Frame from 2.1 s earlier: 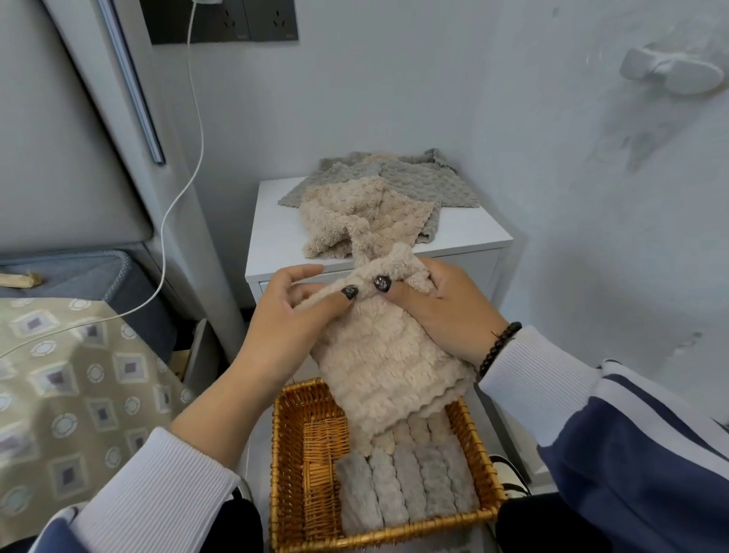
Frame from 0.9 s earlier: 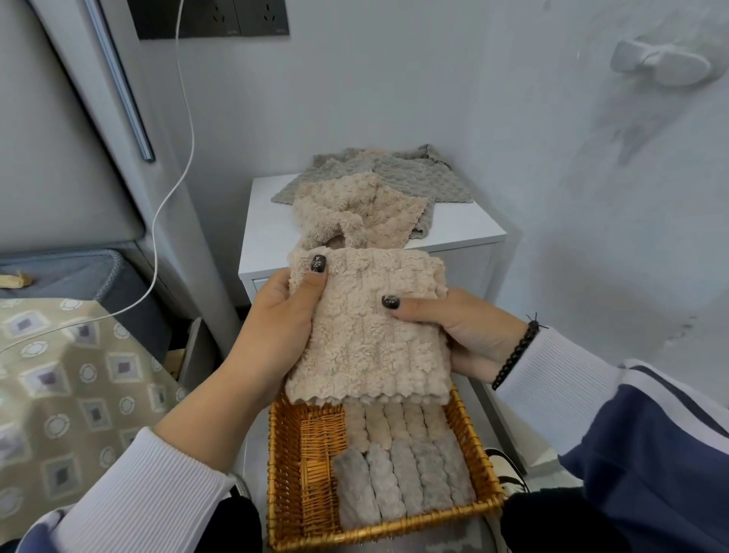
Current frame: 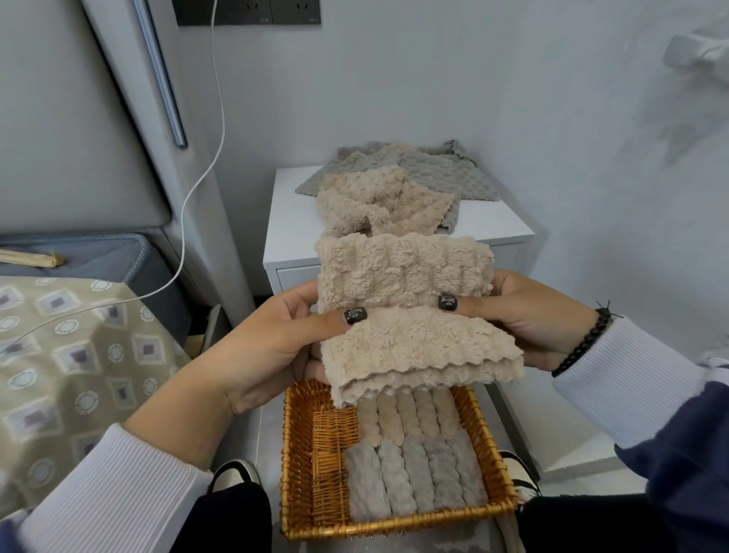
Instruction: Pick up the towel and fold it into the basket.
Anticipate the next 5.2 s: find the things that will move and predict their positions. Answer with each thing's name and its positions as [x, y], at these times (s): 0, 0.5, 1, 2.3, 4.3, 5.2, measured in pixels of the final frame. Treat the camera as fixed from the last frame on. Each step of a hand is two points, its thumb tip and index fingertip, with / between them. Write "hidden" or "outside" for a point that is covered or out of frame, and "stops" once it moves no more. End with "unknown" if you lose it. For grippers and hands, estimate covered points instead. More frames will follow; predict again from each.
beige textured towel: [412, 317] [414, 304] [410, 328] [326, 338] [354, 427] [353, 420]
left hand: [367, 325]/[374, 296] [341, 320]/[363, 271] [317, 301]/[353, 301] [325, 332]/[322, 332] [357, 398]/[335, 402] [364, 444]/[332, 405]
right hand: [448, 310]/[419, 291] [479, 321]/[448, 281] [484, 320]/[454, 317] [321, 363]/[327, 338] [331, 460]/[322, 456] [337, 496]/[339, 507]

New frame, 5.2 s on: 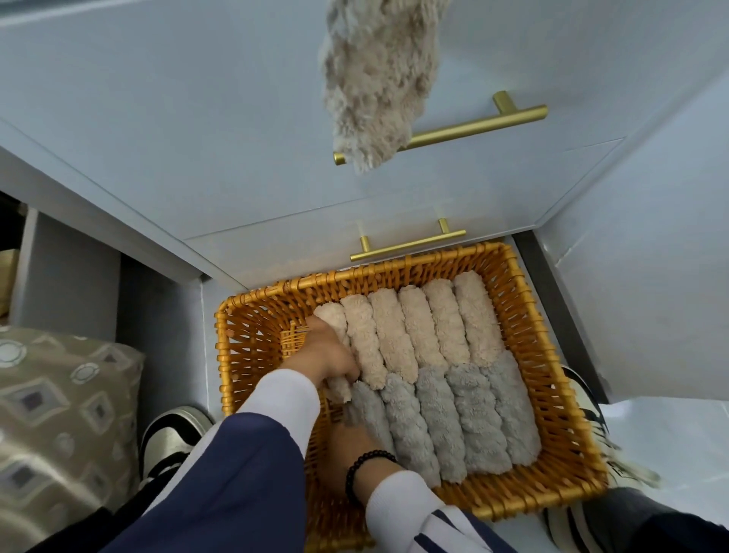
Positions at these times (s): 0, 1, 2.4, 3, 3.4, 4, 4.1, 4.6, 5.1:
beige textured towel: [337, 342] [332, 383] hidden hidden hidden hidden hidden hidden hidden
beige textured towel: [382, 68] [382, 68] [382, 68] outside [284, 110] [306, 280] [312, 288] [379, 221] [452, 216]
left hand: [355, 375]/[305, 320] [321, 332]/[316, 328] unknown

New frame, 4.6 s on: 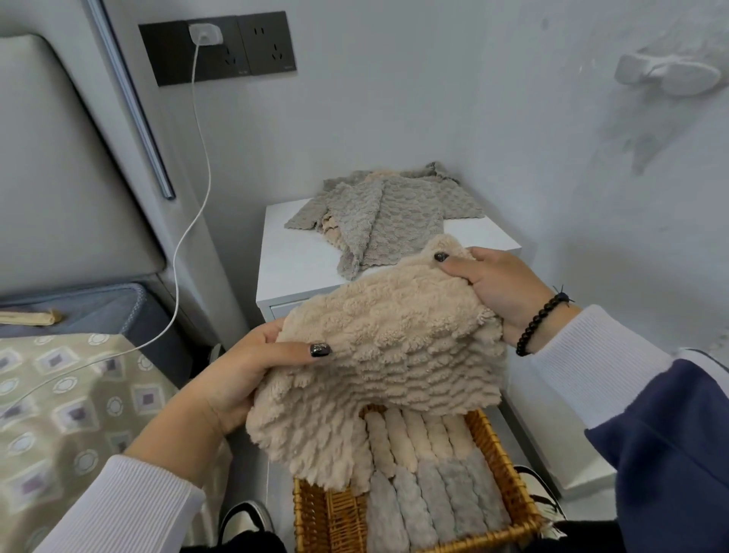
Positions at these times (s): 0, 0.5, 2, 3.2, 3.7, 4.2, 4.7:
beige textured towel: [382, 353] [411, 351] [383, 360] [405, 404] [402, 400] [425, 379] [437, 373]
left hand: [325, 367]/[346, 335] [327, 312]/[324, 299] [318, 293]/[336, 307] [358, 308]/[388, 315] [369, 349]/[392, 310] [400, 339]/[367, 308] [425, 345]/[405, 373]
right hand: [428, 252]/[439, 252] [465, 229]/[468, 223] [440, 298]/[424, 299] [368, 326]/[378, 321] [360, 310]/[376, 286] [393, 279]/[430, 300] [395, 277]/[433, 293]

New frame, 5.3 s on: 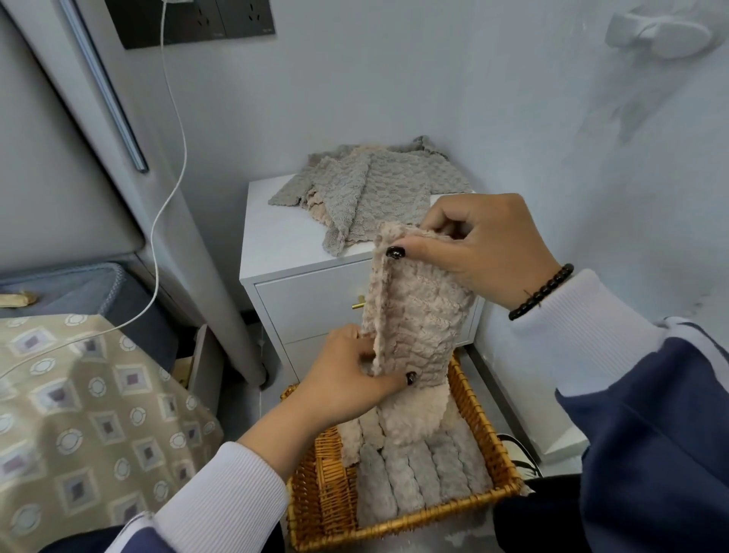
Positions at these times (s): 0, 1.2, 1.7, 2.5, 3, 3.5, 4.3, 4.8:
beige textured towel: [416, 325] [418, 299] [424, 316] [399, 304] [387, 319] [376, 337] [360, 330] [353, 320]
left hand: [408, 372]/[392, 375] [323, 313]/[321, 311] [369, 385]/[374, 377] [319, 337]/[328, 336] [280, 328]/[291, 320] [279, 338]/[294, 328] [336, 312]/[351, 294] [338, 295]/[344, 294]
right hand: [392, 242]/[428, 245] [498, 195]/[516, 232] [495, 195]/[505, 230] [482, 195]/[496, 225] [443, 263]/[451, 282] [424, 278]/[440, 271] [365, 301]/[370, 271] [374, 324]/[346, 285]

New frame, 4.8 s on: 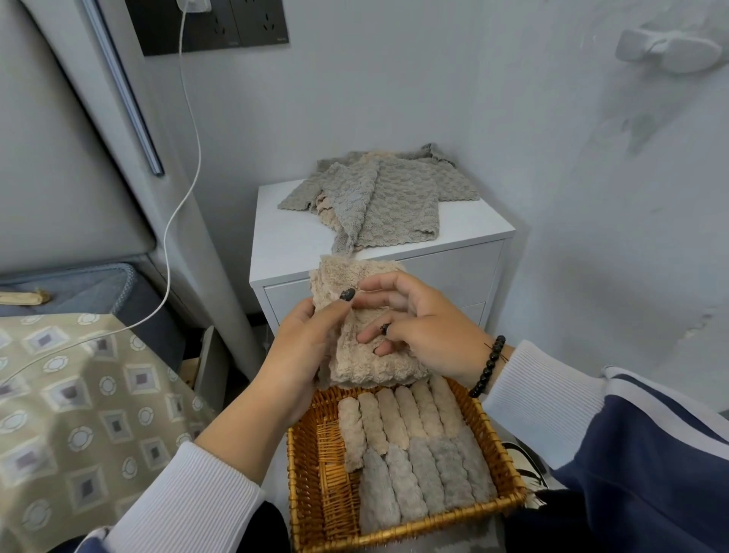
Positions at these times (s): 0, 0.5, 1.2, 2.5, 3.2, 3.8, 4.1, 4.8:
beige textured towel: [362, 325] [375, 311] [414, 374] [437, 324] [472, 346] [411, 380] [355, 369] [311, 415]
left hand: [349, 299]/[353, 299] [337, 307]/[350, 282] [378, 348]/[386, 331] [401, 348]/[398, 313] [375, 332]/[413, 331] [380, 387]/[375, 362] [317, 367]/[329, 360] [323, 398]/[320, 398]
right hand: [383, 329]/[357, 289] [394, 296]/[408, 293] [429, 360]/[407, 324] [487, 326]/[451, 290] [537, 308]/[509, 323] [422, 410]/[403, 369] [359, 392]/[369, 370] [302, 454]/[316, 399]

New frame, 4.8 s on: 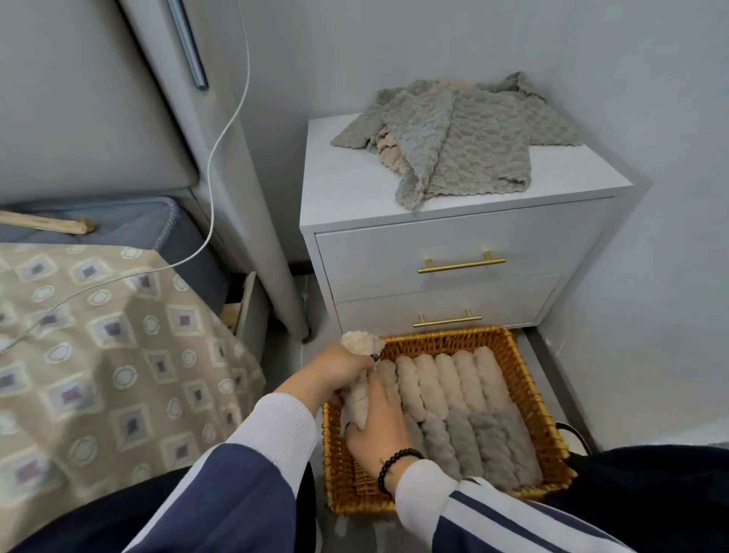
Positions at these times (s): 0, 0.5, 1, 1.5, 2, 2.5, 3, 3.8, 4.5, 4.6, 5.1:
beige textured towel: [359, 379] [363, 388] [361, 400] [368, 397] [366, 401] stops
gray textured towel: [461, 143] [461, 143] [461, 143] [461, 143] [461, 143] [461, 143] [461, 143] [462, 139] [456, 164] [448, 174] [442, 228]
left hand: [373, 362]/[368, 361] [358, 371]/[347, 377] [358, 379]/[349, 386] [365, 382]/[359, 387] [372, 371]/[367, 382] [358, 348]/[360, 356] [397, 306]/[393, 319] [375, 186]/[396, 188] [379, 199]/[393, 208] [384, 200]/[405, 219] [413, 253]/[418, 230]
right hand: [346, 417]/[363, 361] [366, 414]/[363, 380] [354, 411]/[356, 390] [368, 419]/[377, 405] [372, 423]/[374, 410] [383, 394]/[383, 381] [435, 332]/[429, 324] [420, 203]/[408, 177] [431, 206]/[413, 181] [441, 237]/[416, 214] [484, 290]/[454, 280]

